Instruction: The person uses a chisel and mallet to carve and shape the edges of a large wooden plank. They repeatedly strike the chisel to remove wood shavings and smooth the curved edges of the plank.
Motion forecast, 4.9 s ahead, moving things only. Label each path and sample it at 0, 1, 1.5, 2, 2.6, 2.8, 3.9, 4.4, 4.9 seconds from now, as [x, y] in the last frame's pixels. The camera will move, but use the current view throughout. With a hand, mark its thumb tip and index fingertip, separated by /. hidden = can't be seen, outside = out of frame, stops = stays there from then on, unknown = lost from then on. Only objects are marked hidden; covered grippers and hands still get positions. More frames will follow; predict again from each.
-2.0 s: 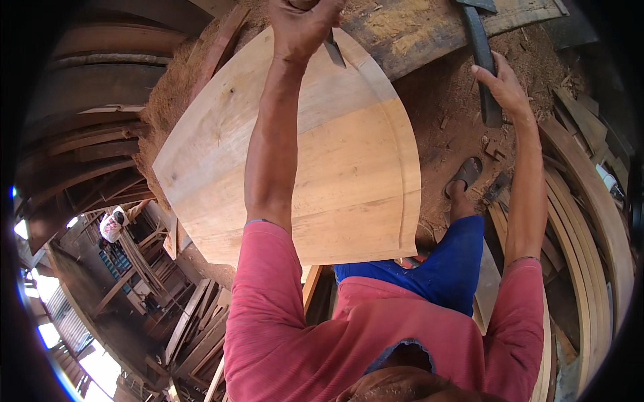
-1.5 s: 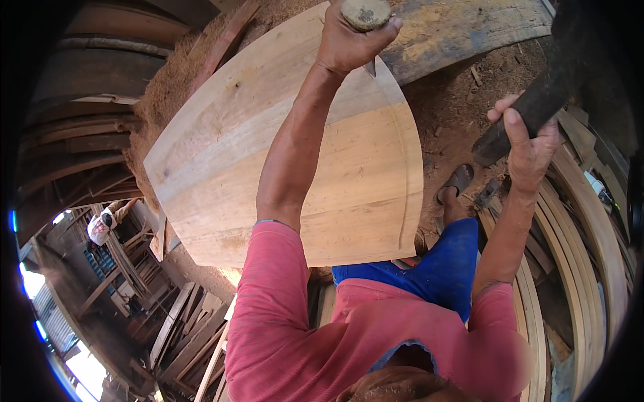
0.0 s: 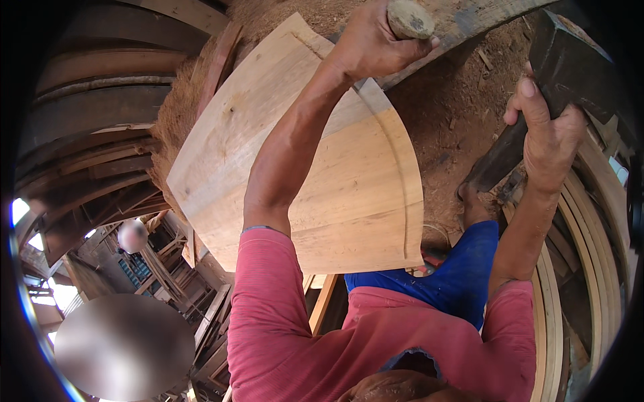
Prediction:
wood-handled chisel: [408, 24] [321, 24] [293, 68] [245, 75] [269, 184] [276, 167] [315, 215] [478, 186] outside
dark mallet: [543, 100] [530, 36] [382, 15] [424, 60] [442, 27] [445, 23] stops
left hand: [438, 35]/[426, 19] [360, 27]/[354, 19] [353, 63]/[340, 42] [280, 41]/[267, 44] [315, 145]/[284, 113] [320, 124]/[287, 94] [387, 223]/[407, 211] [381, 128]/[341, 96] [334, 74]/[285, 73]
right hand: [520, 82]/[520, 66] [436, 21]/[444, 2] [377, 46]/[391, 24] [384, 78]/[407, 74] [454, 110]/[464, 96] [439, 192]/[449, 178] [428, 193]/[415, 190] [472, 156]/[474, 148] outside

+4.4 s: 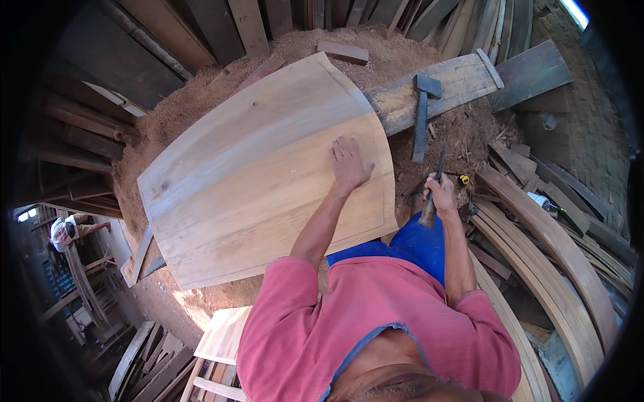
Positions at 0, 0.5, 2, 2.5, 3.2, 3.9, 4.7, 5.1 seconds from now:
wood-handled chisel: [435, 191] [467, 82] [471, 72] [465, 74] [469, 81] stops
left hand: [372, 162]/[351, 137] [346, 122]/[314, 110] [348, 126]/[318, 112] [351, 121]/[324, 108] [346, 117]/[330, 106] [347, 115]/[330, 104] [353, 228]/[331, 254] [361, 224]/[353, 230]
right hand: [429, 179]/[429, 176] [461, 89]/[467, 78] [462, 82]/[473, 70] [462, 88]/[467, 75] [382, 135]/[372, 117] [395, 133]/[395, 126] [376, 138]/[370, 118] [543, 318]/[515, 354]

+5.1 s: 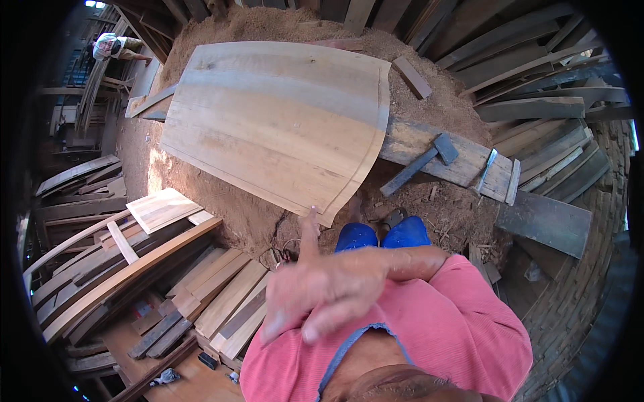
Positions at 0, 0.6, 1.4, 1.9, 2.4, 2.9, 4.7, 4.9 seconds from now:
large pale wooden plank: [274, 119] [274, 119] [273, 138] [274, 139] [277, 137] [281, 133] stops
left hand: [315, 207]/[307, 206] [312, 209]/[311, 206] [299, 209]/[303, 212] [300, 210]/[302, 214] [297, 211]/[299, 213] [294, 212]/[298, 213] [362, 144]/[355, 120] [362, 145]/[358, 120]
right hand: [313, 340]/[270, 338] [290, 387]/[273, 383] [369, 190]/[370, 191] [362, 190]/[372, 178] [356, 195]/[365, 181] [355, 190]/[353, 188] [349, 201]/[347, 203] [356, 183]/[352, 185]

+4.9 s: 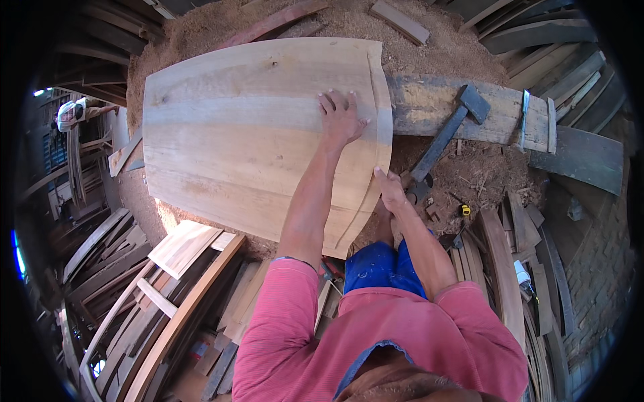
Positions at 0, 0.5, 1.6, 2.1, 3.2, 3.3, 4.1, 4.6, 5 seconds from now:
dark mallet: [457, 121] [457, 121] [451, 120] [465, 120] [479, 124] stops
left hand: [367, 120]/[351, 92] [373, 124]/[363, 95] [368, 106]/[355, 71] [368, 108]/[353, 72] [376, 106]/[362, 70] [368, 108]/[353, 71] [368, 105]/[355, 71] [399, 157]/[396, 149] [321, 218]/[318, 209]
right hand: [374, 168]/[369, 170] [380, 180]/[376, 180] [446, 122]/[465, 117] [451, 129]/[468, 114] [406, 262]/[409, 262] [416, 220]/[417, 217] [411, 125]/[405, 103] [416, 123]/[400, 100] [411, 111]/[401, 101]

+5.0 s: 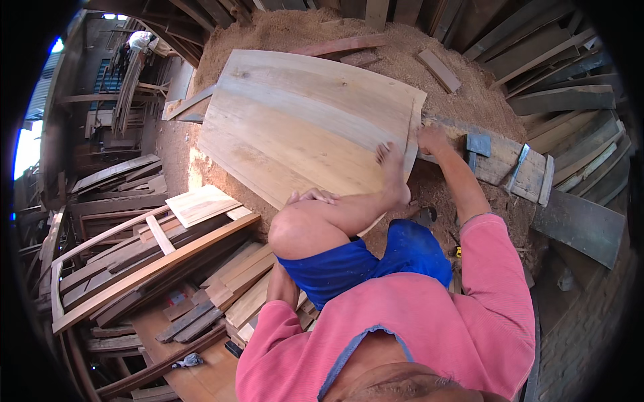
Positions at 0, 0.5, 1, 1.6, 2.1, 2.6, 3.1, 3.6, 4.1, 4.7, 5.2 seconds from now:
large pale wooden plank: [307, 126] [307, 126] [307, 126] [307, 126] [307, 126] [314, 133] [315, 133] [319, 136] [320, 130] [322, 130] [313, 137]
left hand: [332, 197]/[332, 194] [338, 177]/[320, 160] [381, 144]/[378, 115] [372, 135]/[370, 114] [381, 118]/[384, 101] [348, 129]/[347, 111] [346, 133]/[346, 118] [382, 114]/[380, 114] [383, 121]/[382, 117] [389, 117]/[387, 112] [369, 108]/[380, 92]
right hand: [427, 144]/[422, 134] [428, 148]/[423, 135] [425, 148]/[421, 132] [427, 155]/[439, 142] [402, 176]/[402, 178] [403, 171]/[403, 173] [394, 192]/[385, 196] [394, 187]/[388, 194] [397, 189]/[394, 194] [392, 195]/[390, 195] [382, 216]/[377, 213]

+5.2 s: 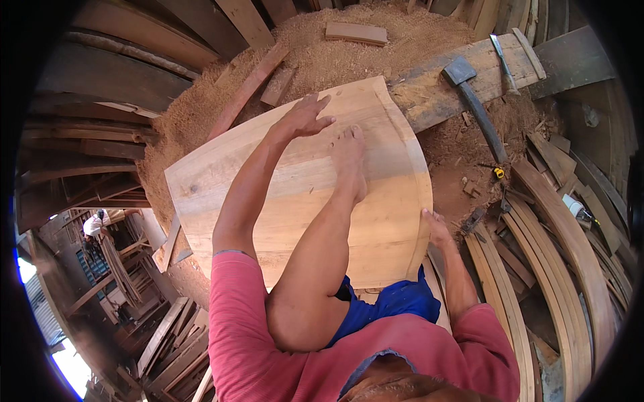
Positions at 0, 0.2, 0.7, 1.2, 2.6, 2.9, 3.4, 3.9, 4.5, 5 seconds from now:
wood-handled chisel: [505, 65] [505, 65] [507, 69] [445, 114] [386, 93] [383, 92] [377, 91] [377, 71] [363, 58] [377, 63]
dark mallet: [471, 98] [471, 98] [471, 98] [471, 98] [497, 155] [487, 151] [484, 144] [472, 79] [490, 91] [498, 118]
left hand: [332, 121]/[326, 97] [347, 128]/[339, 101] [343, 126]/[336, 99] [444, 138]/[460, 99] [378, 113]/[370, 93] [358, 149]/[352, 129] [371, 110]/[367, 94] [398, 69]/[385, 46] [382, 58]/[370, 49] [394, 62]/[386, 55]
right hand: [423, 209]/[416, 210] [454, 182]/[458, 178] [502, 81]/[515, 74] [457, 123]/[450, 113] [529, 127]/[522, 118] [522, 127]/[512, 121] [512, 112]/[508, 102] [441, 62]/[447, 54] [487, 60]/[493, 44] [517, 93]/[523, 75]

